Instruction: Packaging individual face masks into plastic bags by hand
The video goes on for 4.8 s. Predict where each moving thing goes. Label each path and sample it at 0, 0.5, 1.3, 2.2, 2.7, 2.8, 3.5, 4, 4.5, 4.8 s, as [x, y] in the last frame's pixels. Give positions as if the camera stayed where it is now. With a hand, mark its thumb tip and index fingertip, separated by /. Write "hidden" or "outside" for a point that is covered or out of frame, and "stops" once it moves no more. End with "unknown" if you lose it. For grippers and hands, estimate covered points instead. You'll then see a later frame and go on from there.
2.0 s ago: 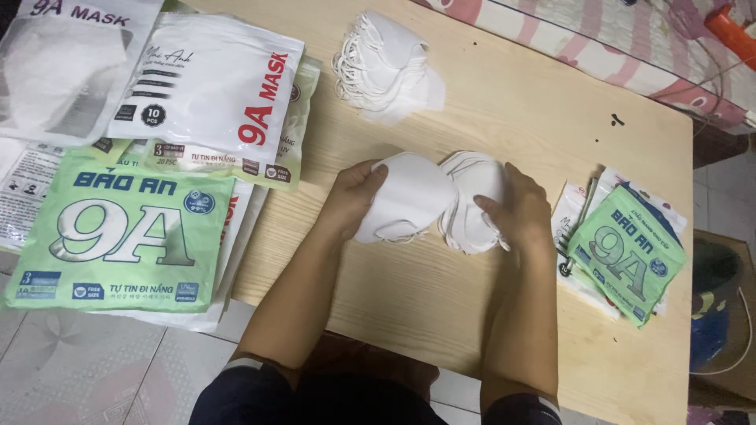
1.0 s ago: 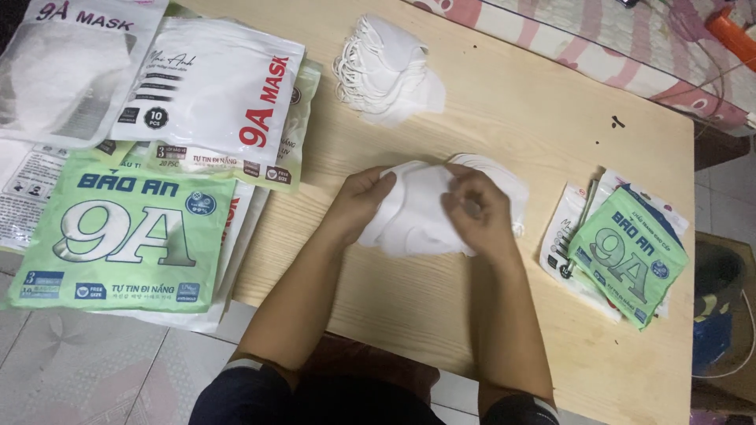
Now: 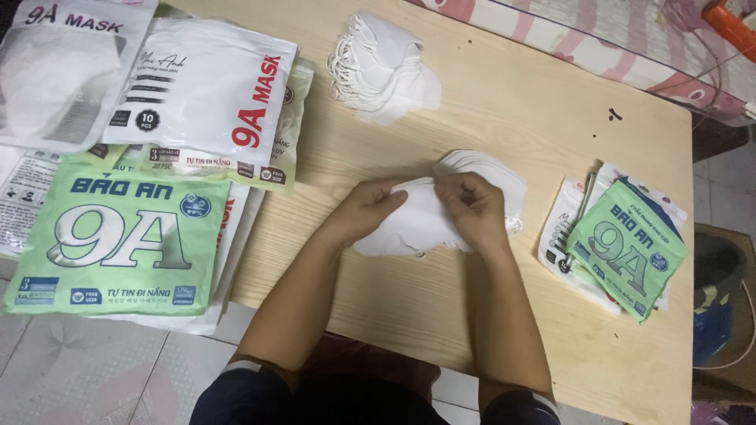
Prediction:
stack of white face masks: [404, 217] [404, 199] [401, 194] [399, 195] [392, 188] [395, 191] [409, 205] [406, 200] [403, 196] [394, 192]
white face mask: hidden [479, 202] [474, 197] [471, 199] [474, 189] [460, 205] [414, 205] hidden hidden hidden
white face mask: hidden hidden hidden hidden hidden hidden [477, 200] [477, 200] [476, 203] [477, 184]
left hand: [408, 190]/[422, 183] [385, 169]/[397, 163] [378, 165]/[390, 159] [375, 164]/[385, 158] [368, 159]/[380, 150] [373, 162]/[383, 154] [392, 173]/[405, 168] [385, 167]/[398, 162] [380, 164]/[392, 160] [375, 162]/[385, 155]
right hand: [439, 186]/[440, 183] [478, 191]/[513, 165] [505, 179]/[510, 174] [486, 187]/[504, 171] [514, 173]/[522, 170] [502, 175]/[511, 169] [456, 179]/[459, 173] [481, 186]/[513, 167] [503, 178]/[507, 179] [524, 166]/[527, 162]

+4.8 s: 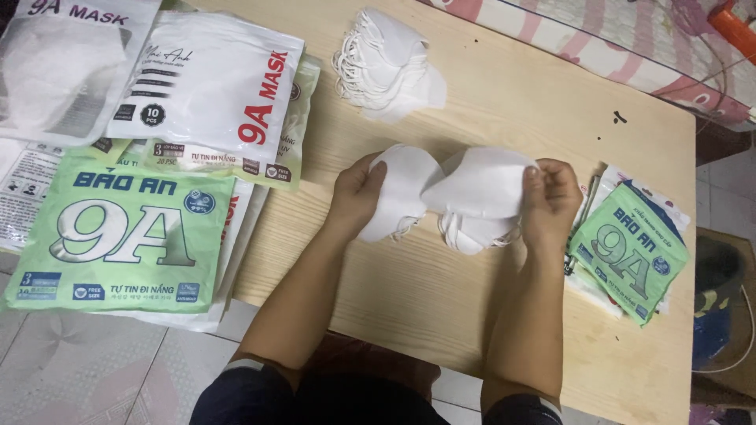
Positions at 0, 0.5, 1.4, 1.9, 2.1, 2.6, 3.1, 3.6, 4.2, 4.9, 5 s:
stack of white face masks: [398, 191] [411, 210] [407, 196] [391, 202] [407, 206] [413, 202] [409, 200] [396, 196] [413, 202] stops
white face mask: [482, 185] [425, 211] hidden hidden hidden hidden hidden hidden hidden hidden hidden
white face mask: hidden [490, 183] [479, 205] [443, 204] [423, 206] [416, 202] hidden hidden hidden hidden hidden
white face mask: hidden hidden hidden hidden hidden [480, 202] [480, 202] [463, 193] [425, 198] hidden hidden
left hand: [379, 161]/[389, 154] [407, 177]/[416, 168] [385, 163]/[394, 156] [392, 169]/[401, 162] [402, 175]/[410, 169] [400, 171]/[409, 165] [395, 168]/[404, 161] [388, 164]/[397, 159] [402, 173]/[406, 163] [395, 170]/[400, 159] [397, 169]/[402, 157]
right hand: [529, 167]/[533, 164] [457, 183]/[460, 180] [508, 181]/[515, 178] [474, 178]/[479, 172] [460, 183]/[465, 178] [487, 186]/[510, 165] [492, 185]/[507, 173] [475, 179]/[492, 177] [437, 187]/[448, 181] [485, 196]/[516, 173] [495, 191]/[513, 176]

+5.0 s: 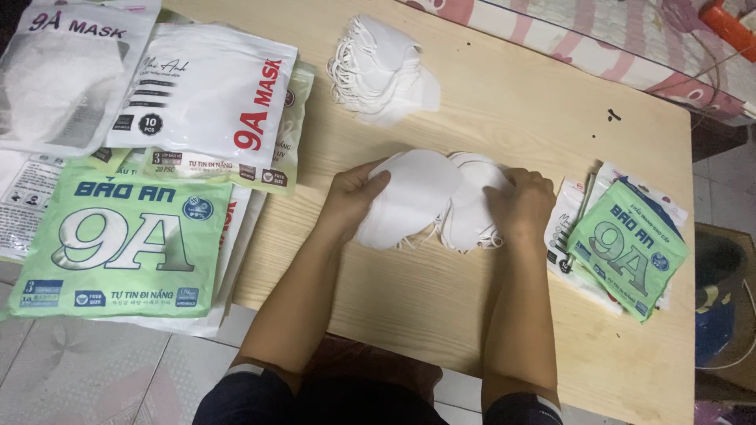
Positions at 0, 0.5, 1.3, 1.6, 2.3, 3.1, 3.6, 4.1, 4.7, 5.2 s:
stack of white face masks: [406, 197] [402, 193] [411, 202] [411, 203] [405, 203] [412, 207] [406, 190] [412, 222] [422, 204] [431, 200]
white face mask: [478, 201] [497, 194] [414, 202] hidden hidden hidden hidden hidden hidden hidden
white face mask: hidden hidden [471, 198] [471, 198] [479, 202] [420, 206] hidden hidden hidden hidden
left hand: [391, 171]/[396, 159] [382, 166]/[386, 154] [399, 178]/[403, 163] [397, 178]/[401, 163] [388, 175]/[390, 162] [399, 177]/[401, 168] [376, 165]/[374, 150] [402, 188]/[408, 177] [388, 168]/[399, 188] [398, 177]/[408, 178]
right hand: [491, 190]/[508, 175] [532, 164]/[540, 166] [468, 171]/[473, 171] [476, 192]/[498, 168] [497, 179]/[506, 173] [443, 189]/[453, 175] [452, 229]/[452, 209] [438, 221]/[442, 197] [420, 241]/[452, 200] [414, 232]/[440, 207]

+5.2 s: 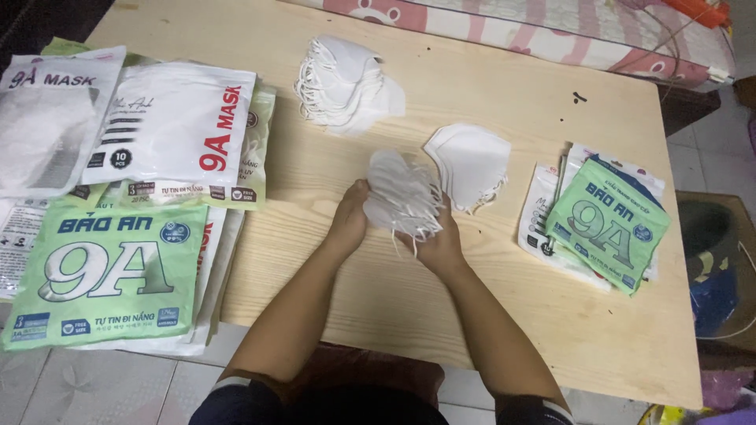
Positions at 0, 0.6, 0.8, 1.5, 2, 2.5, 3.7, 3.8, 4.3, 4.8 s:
stack of white face masks: [403, 198] [395, 231] [401, 227] [406, 238] [383, 211] [386, 222] stops
left hand: [363, 180]/[377, 181] [351, 167]/[377, 163] [386, 178]/[403, 191] [404, 227]/[409, 213] [363, 167]/[374, 179] [365, 170]/[382, 179] [370, 168]/[390, 180] stops
right hand: [393, 232]/[414, 205] [396, 219]/[413, 203] [414, 222]/[416, 203] [418, 232]/[419, 217] [384, 233]/[392, 218] [407, 237]/[403, 220] [411, 225]/[409, 204] [408, 229]/[397, 215] [411, 227]/[401, 212] [408, 232]/[403, 211]

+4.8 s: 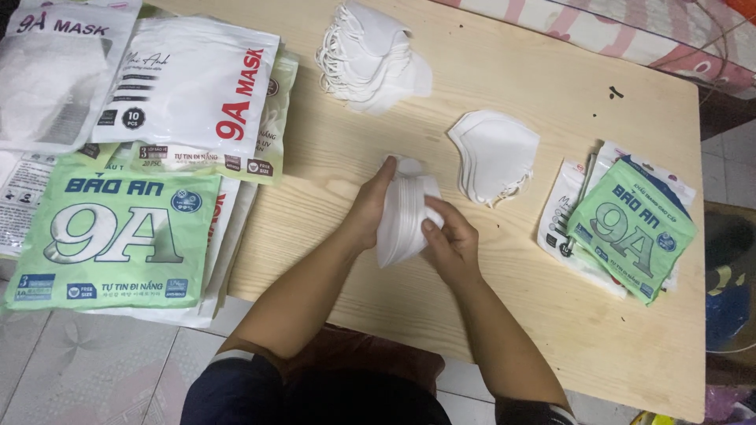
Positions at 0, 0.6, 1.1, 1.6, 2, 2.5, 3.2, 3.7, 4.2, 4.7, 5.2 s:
stack of white face masks: [406, 213] [407, 212] [409, 213] [408, 213] [408, 213] [407, 213] [407, 213] [407, 212] [407, 212] [408, 206] [432, 190]
left hand: [400, 153]/[414, 169] [398, 155]/[413, 169] [399, 158]/[411, 171] [400, 156]/[413, 171] [400, 157]/[413, 172] [400, 154]/[413, 169] [401, 155]/[413, 172] [400, 155]/[414, 172] [400, 153]/[411, 169] [397, 158]/[391, 160] [416, 228]/[424, 196]
right hand: [428, 221]/[424, 198] [422, 223]/[420, 202] [416, 228]/[414, 212] [420, 224]/[422, 198] [425, 228]/[419, 210] [422, 225]/[419, 205] [423, 224]/[420, 204] [410, 233]/[415, 205] [418, 233]/[419, 199] [410, 225]/[452, 176] [448, 200]/[460, 184]

